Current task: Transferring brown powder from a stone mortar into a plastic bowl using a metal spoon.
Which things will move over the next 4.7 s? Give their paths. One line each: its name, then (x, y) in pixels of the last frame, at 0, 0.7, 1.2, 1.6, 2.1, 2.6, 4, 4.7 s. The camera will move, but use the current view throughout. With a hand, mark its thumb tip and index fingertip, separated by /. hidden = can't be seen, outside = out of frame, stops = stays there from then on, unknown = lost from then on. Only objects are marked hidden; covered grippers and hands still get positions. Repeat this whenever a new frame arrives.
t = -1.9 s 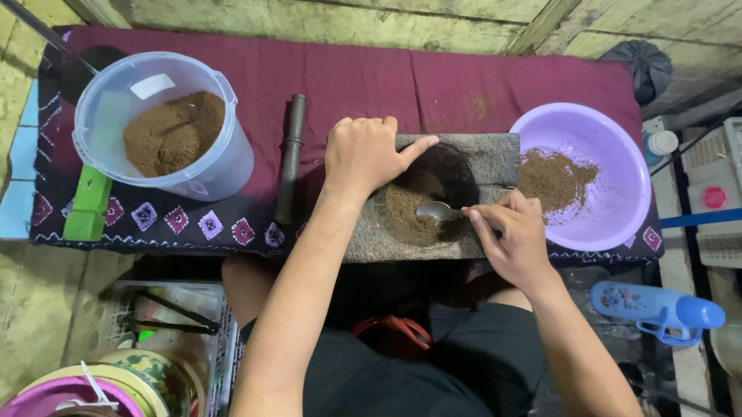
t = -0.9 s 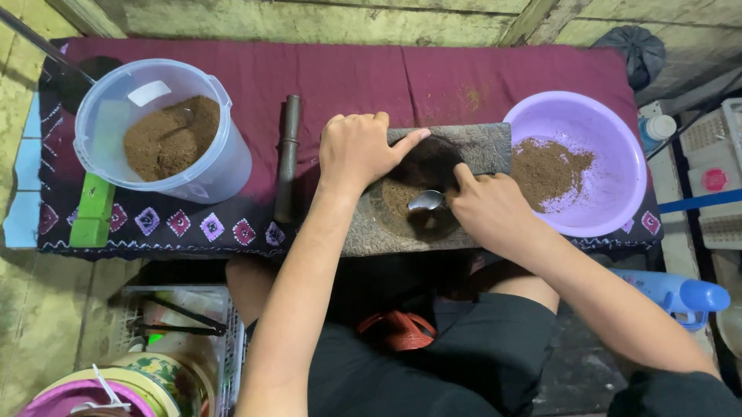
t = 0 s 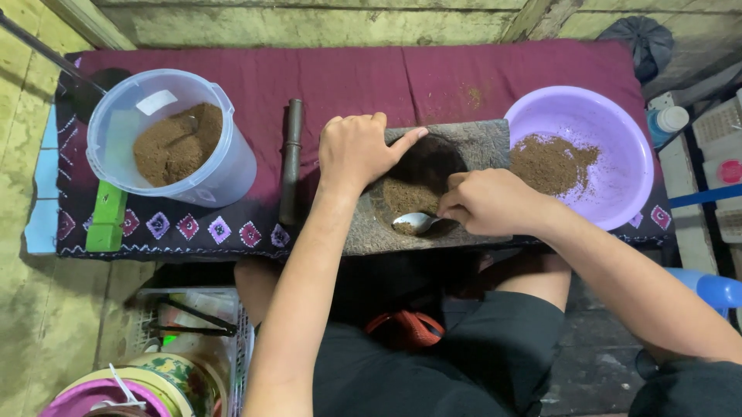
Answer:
metal spoon: (427, 221) (552, 137) (626, 111) (484, 167) (420, 176) (420, 168) (437, 199) (436, 206)
right hand: (447, 213)/(451, 214) (574, 150)/(561, 140) (672, 147)/(658, 133) (523, 180)/(509, 165) (452, 193)/(439, 182) (459, 181)/(450, 172) (469, 196)/(466, 200) (469, 202)/(472, 204)

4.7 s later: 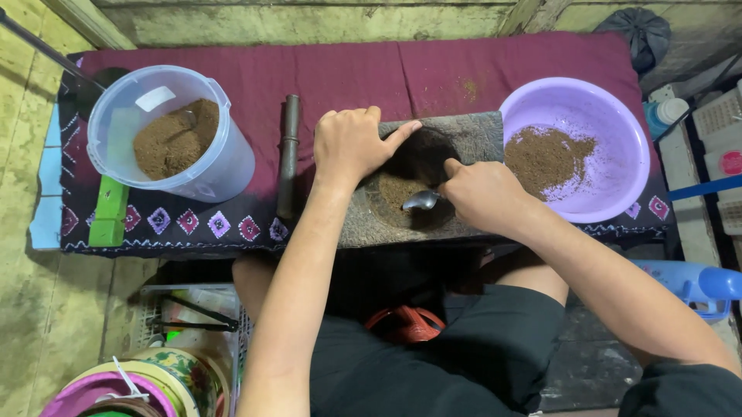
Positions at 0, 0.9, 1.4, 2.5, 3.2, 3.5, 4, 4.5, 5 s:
metal spoon: (430, 198) (436, 186) (590, 134) (413, 187) (425, 166) (427, 185) (430, 199) (431, 198) (588, 123)
right hand: (463, 194)/(466, 196) (454, 183)/(446, 180) (615, 144)/(618, 142) (447, 186)/(441, 189) (459, 161)/(447, 162) (464, 186)/(453, 184) (463, 188)/(469, 193) (451, 189)/(459, 191) (611, 139)/(612, 137)

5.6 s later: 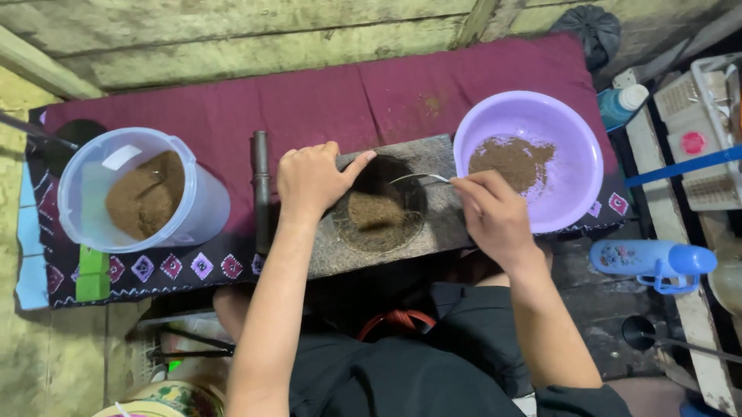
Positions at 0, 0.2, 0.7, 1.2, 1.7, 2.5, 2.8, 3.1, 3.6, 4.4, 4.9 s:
metal spoon: (427, 176) (409, 196) (383, 184) (367, 185) (354, 197) (374, 203) (380, 185) (390, 196) (392, 197) (412, 217) (415, 236)
right hand: (462, 188)/(449, 184) (422, 194)/(420, 179) (393, 197)/(387, 191) (375, 205)/(371, 193) (369, 216)/(360, 204) (384, 226)/(378, 209) (392, 212)/(385, 195) (402, 214)/(397, 204) (395, 197)/(391, 191) (400, 196)/(393, 196) (411, 221)/(404, 219)

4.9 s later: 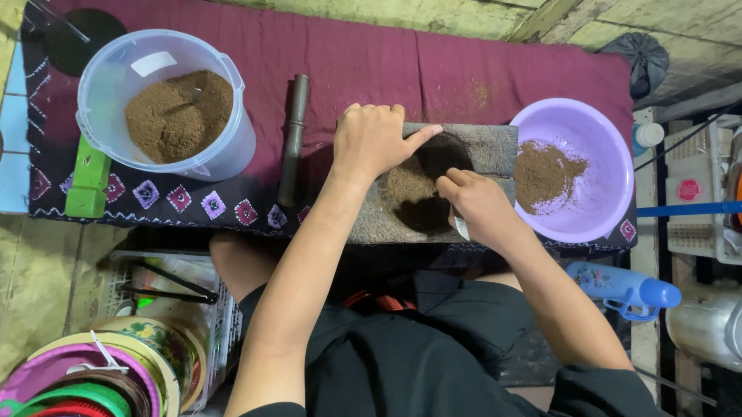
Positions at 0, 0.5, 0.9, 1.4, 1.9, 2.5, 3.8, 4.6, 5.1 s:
metal spoon: (458, 220) (441, 202) (443, 207) (448, 203) (442, 212) (457, 228) (448, 226) (442, 217) (449, 192)
right hand: (456, 204)/(451, 201) (459, 187)/(450, 178) (454, 187)/(449, 183) (449, 187)/(445, 187) (431, 197)/(431, 200) (411, 205)/(408, 211) (436, 204)/(428, 195) (443, 198)/(439, 187) (468, 190)/(465, 187)

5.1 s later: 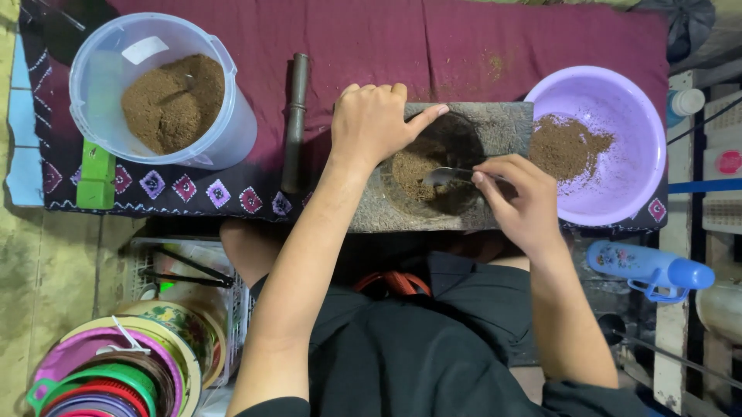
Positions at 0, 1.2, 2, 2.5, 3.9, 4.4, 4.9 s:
metal spoon: (454, 176) (443, 171) (446, 185) (438, 198) (561, 161) (565, 169) (571, 155)
right hand: (475, 173)/(472, 170) (496, 189)/(471, 163) (498, 186)/(490, 187) (481, 188)/(469, 195) (573, 180)/(570, 174) (586, 186)/(580, 179) (586, 176)/(576, 177)

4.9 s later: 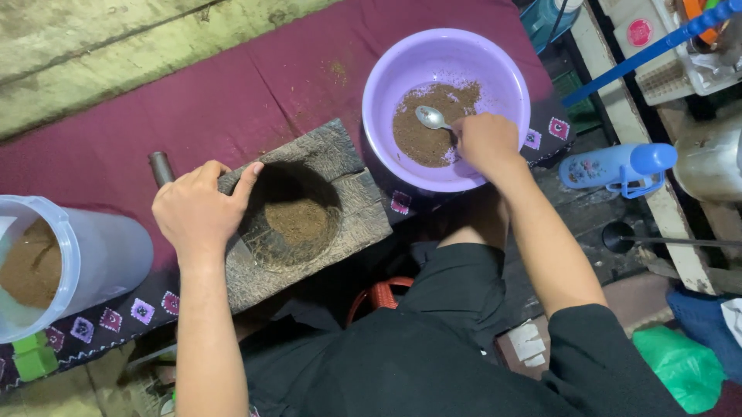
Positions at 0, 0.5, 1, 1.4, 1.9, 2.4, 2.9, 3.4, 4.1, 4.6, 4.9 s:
metal spoon: (441, 123) (440, 111) (442, 121) (441, 132) (427, 116) (445, 103) (450, 128) (461, 119) (450, 114) (437, 112) (416, 132)
right hand: (463, 137)/(458, 140) (460, 128)/(454, 125) (460, 145)/(456, 147) (462, 159)/(460, 152) (449, 138)/(445, 140) (467, 126)/(458, 121) (476, 149)/(476, 154) (482, 141)/(481, 148) (466, 143)/(467, 143) (454, 141)/(453, 143) (438, 161)/(434, 158)

